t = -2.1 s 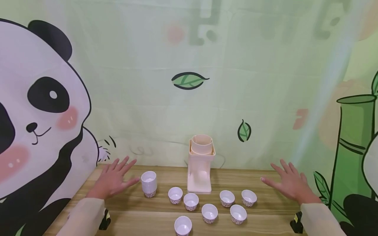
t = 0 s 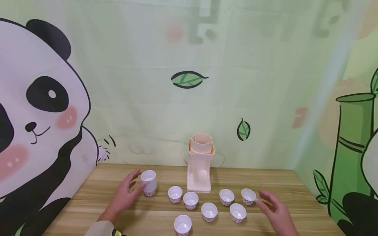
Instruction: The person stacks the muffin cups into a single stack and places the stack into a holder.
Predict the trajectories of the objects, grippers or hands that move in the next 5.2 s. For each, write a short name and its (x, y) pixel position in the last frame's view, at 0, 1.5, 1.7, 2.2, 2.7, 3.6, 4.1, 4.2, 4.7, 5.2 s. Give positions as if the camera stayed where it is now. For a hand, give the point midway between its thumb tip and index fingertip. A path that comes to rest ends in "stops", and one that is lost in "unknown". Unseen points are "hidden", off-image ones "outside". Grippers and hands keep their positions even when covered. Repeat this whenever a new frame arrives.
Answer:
stack of white muffin cups: (149, 184) (149, 183) (149, 183) (149, 183) (148, 186) (148, 192) stops
white patterned muffin cup: (238, 212) (238, 212) (238, 212) (238, 213) (238, 213) (237, 212) (234, 209) (233, 208) (227, 205) (218, 202)
left hand: (145, 171) (149, 171) (150, 170) (150, 171) (150, 173) (149, 179) stops
right hand: (249, 189) (232, 204) (232, 204) (232, 204) (231, 204) (231, 205) (228, 201) (227, 200) (222, 197) (213, 195)

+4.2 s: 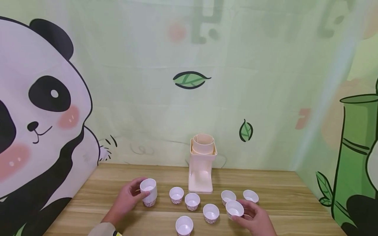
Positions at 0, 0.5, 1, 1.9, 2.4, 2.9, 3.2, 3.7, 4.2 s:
white patterned muffin cup: (234, 210) (229, 206) (220, 204) (199, 200) (189, 194) (178, 187) (171, 182) (163, 178) (154, 178)
right hand: (228, 201) (223, 199) (215, 196) (196, 192) (187, 187) (178, 179) (171, 176) (162, 172) (154, 172)

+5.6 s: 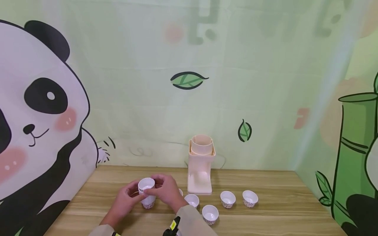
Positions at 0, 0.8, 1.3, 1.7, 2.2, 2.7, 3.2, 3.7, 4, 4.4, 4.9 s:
right hand: (148, 179) (149, 179) (148, 181) (148, 181) (149, 180) (162, 177) (185, 173) (212, 177) (226, 181) (236, 184) (244, 185)

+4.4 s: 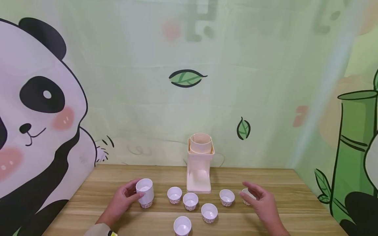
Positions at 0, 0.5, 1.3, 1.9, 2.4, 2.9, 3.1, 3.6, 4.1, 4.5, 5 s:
white patterned muffin cup: (248, 196) (248, 196) (249, 196) (249, 196) (250, 196) (250, 195) (248, 195) (239, 193) (229, 192) (221, 193) (209, 195)
right hand: (235, 182) (243, 183) (241, 187) (241, 189) (241, 189) (241, 189) (241, 188) (232, 185) (223, 185) (216, 187) (205, 188)

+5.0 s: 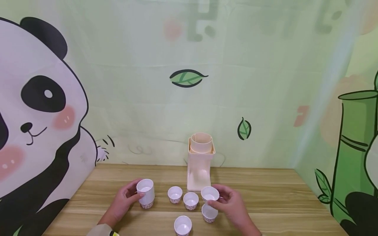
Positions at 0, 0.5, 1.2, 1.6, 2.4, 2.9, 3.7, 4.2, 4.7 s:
white patterned muffin cup: (210, 195) (199, 194) (186, 191) (177, 188) (162, 182) (153, 180) (145, 181) (145, 185) (145, 185)
right hand: (205, 188) (196, 187) (184, 184) (176, 180) (162, 175) (154, 174) (147, 174) (147, 177) (148, 178)

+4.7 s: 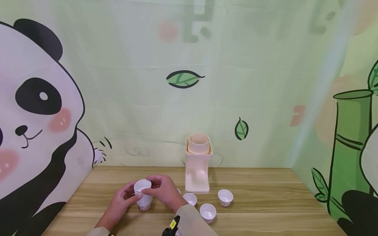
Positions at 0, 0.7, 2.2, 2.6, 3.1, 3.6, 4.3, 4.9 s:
right hand: (145, 180) (146, 181) (162, 179) (178, 177) (191, 179) (207, 182) (220, 186) (219, 189)

